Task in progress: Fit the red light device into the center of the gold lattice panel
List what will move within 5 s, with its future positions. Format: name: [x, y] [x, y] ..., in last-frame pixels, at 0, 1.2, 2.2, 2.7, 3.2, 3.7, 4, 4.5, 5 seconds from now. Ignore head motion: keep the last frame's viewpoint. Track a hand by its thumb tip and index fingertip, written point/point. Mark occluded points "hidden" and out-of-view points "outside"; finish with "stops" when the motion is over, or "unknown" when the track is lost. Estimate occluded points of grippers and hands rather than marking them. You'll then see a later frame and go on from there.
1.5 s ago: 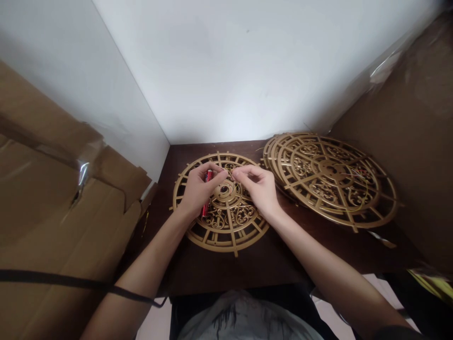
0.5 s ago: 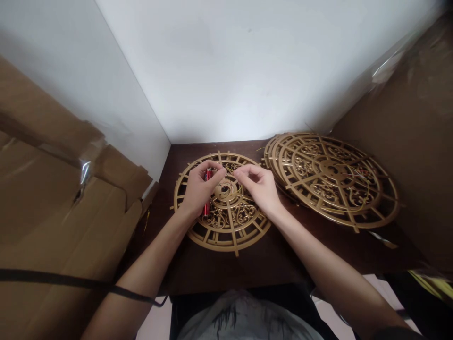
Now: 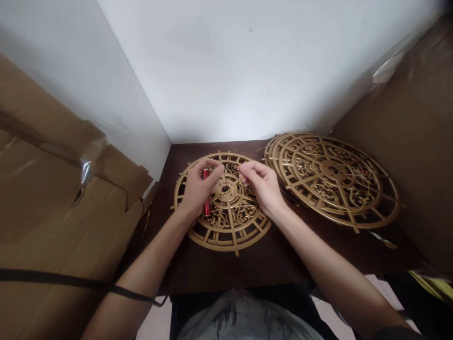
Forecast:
red cylindrical battery device: [207, 192] [207, 193] [220, 194] [210, 188] stops
right hand: [239, 169]/[239, 172] [231, 175]/[230, 176] [236, 171]/[234, 174] [232, 174]/[231, 177] [232, 175]/[230, 178] [233, 175]/[231, 177] [232, 175]/[232, 177] [236, 171]/[236, 174] [237, 172]/[237, 174]

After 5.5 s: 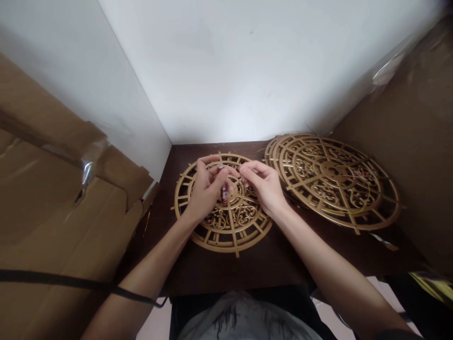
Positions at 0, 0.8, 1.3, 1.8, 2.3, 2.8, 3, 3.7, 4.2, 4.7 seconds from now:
red cylindrical battery device: [223, 185] [226, 179] [226, 179] [225, 180] [222, 183] [212, 190] [210, 186] stops
left hand: [229, 170]/[220, 164] [237, 178]/[234, 170] [237, 179]/[234, 173] [237, 178]/[233, 172] [234, 176]/[230, 172] [216, 162]/[208, 166] [208, 159]/[200, 166] stops
right hand: [240, 170]/[240, 172] [237, 174]/[237, 177] [237, 174]/[236, 175] [236, 174]/[236, 175] [240, 171]/[239, 172] [228, 186]/[227, 188] [220, 199]/[220, 203] [220, 203]/[224, 208] [221, 201]/[227, 206] [223, 201]/[229, 207]

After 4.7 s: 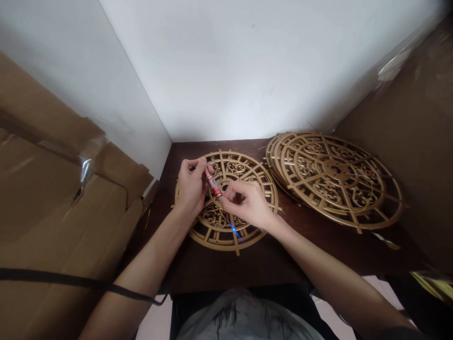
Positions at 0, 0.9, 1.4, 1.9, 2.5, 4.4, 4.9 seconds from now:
red cylindrical battery device: [213, 183] [213, 185] [213, 186] [213, 186] [213, 186] [205, 184] [203, 190]
left hand: [208, 157]/[200, 164] [210, 160]/[200, 164] [211, 160]/[201, 164] [212, 160]/[201, 164] [212, 161]/[201, 165] [219, 170]/[218, 167] [208, 160]/[208, 159]
right hand: [223, 199]/[230, 206] [222, 201]/[228, 208] [222, 202]/[227, 209] [220, 201]/[228, 209] [222, 202]/[228, 210] [239, 191]/[216, 183] [242, 185]/[218, 177]

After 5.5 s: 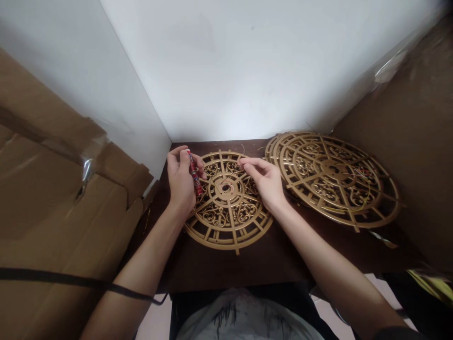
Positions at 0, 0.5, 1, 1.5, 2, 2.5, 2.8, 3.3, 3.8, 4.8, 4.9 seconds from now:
red cylindrical battery device: [195, 175] [210, 176] [212, 174] stops
left hand: [189, 148]/[188, 151] [225, 164]/[213, 158] [231, 170]/[216, 160] [229, 169]/[214, 158] [229, 168]/[213, 157] [233, 173]/[219, 160] stops
right hand: [245, 165]/[240, 162] [237, 171]/[240, 166] [230, 178]/[233, 174] [229, 179]/[231, 179] [229, 184]/[228, 184] [228, 182]/[227, 186] [230, 182]/[231, 189] [229, 181]/[229, 186] [229, 184]/[228, 189] [230, 177]/[230, 178] [232, 176]/[231, 177]

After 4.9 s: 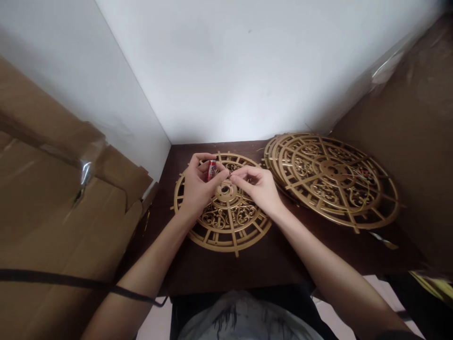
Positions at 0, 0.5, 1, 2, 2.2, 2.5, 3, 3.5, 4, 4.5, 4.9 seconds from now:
red cylindrical battery device: [212, 176] [211, 177] [211, 178] [218, 179] [222, 177] [222, 177] [224, 177] [224, 178] [224, 179] [218, 189] [218, 190]
left hand: [231, 174]/[217, 161] [231, 176]/[216, 163] [230, 176]/[217, 164] [229, 170]/[229, 168] [231, 173]/[229, 168] [230, 172]/[229, 166] [234, 174]/[232, 172] [234, 175]/[233, 171] [235, 175]/[232, 172] [228, 170]/[226, 167] [228, 171]/[226, 169]
right hand: [231, 178]/[230, 179] [232, 174]/[232, 177] [233, 173]/[233, 177] [234, 172]/[234, 173] [235, 173]/[233, 174] [234, 172]/[233, 174] [236, 172]/[234, 173] [236, 172]/[236, 177] [237, 172]/[234, 176] [243, 169]/[237, 171] [238, 174]/[234, 174]

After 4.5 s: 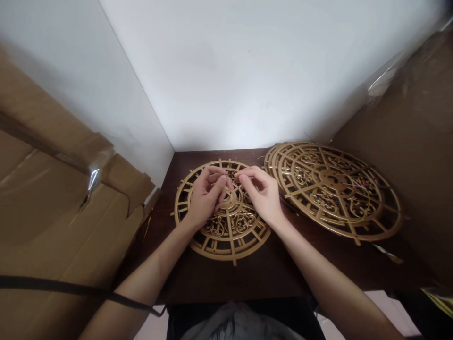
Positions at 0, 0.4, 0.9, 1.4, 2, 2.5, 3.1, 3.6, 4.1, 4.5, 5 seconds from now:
red cylindrical battery device: [217, 196] [217, 198] [214, 199] [208, 194] [209, 191] [209, 190] [209, 191] [211, 191] [213, 196] [215, 199] [216, 199]
left hand: [227, 178]/[225, 175] [227, 179]/[225, 176] [223, 175]/[220, 173] [215, 166]/[210, 171] [208, 165]/[202, 173] [208, 166]/[202, 173] [208, 166]/[202, 174] [206, 167]/[200, 173] [211, 171]/[204, 175] [216, 173]/[210, 177] [221, 175]/[214, 178]
right hand: [242, 177]/[236, 179] [237, 182]/[233, 182] [246, 173]/[246, 172] [236, 184]/[235, 184] [217, 210]/[219, 213] [218, 209]/[223, 212] [218, 208]/[224, 212] [222, 204]/[227, 210] [221, 212]/[228, 219] [223, 216]/[224, 216] [222, 219]/[211, 219]

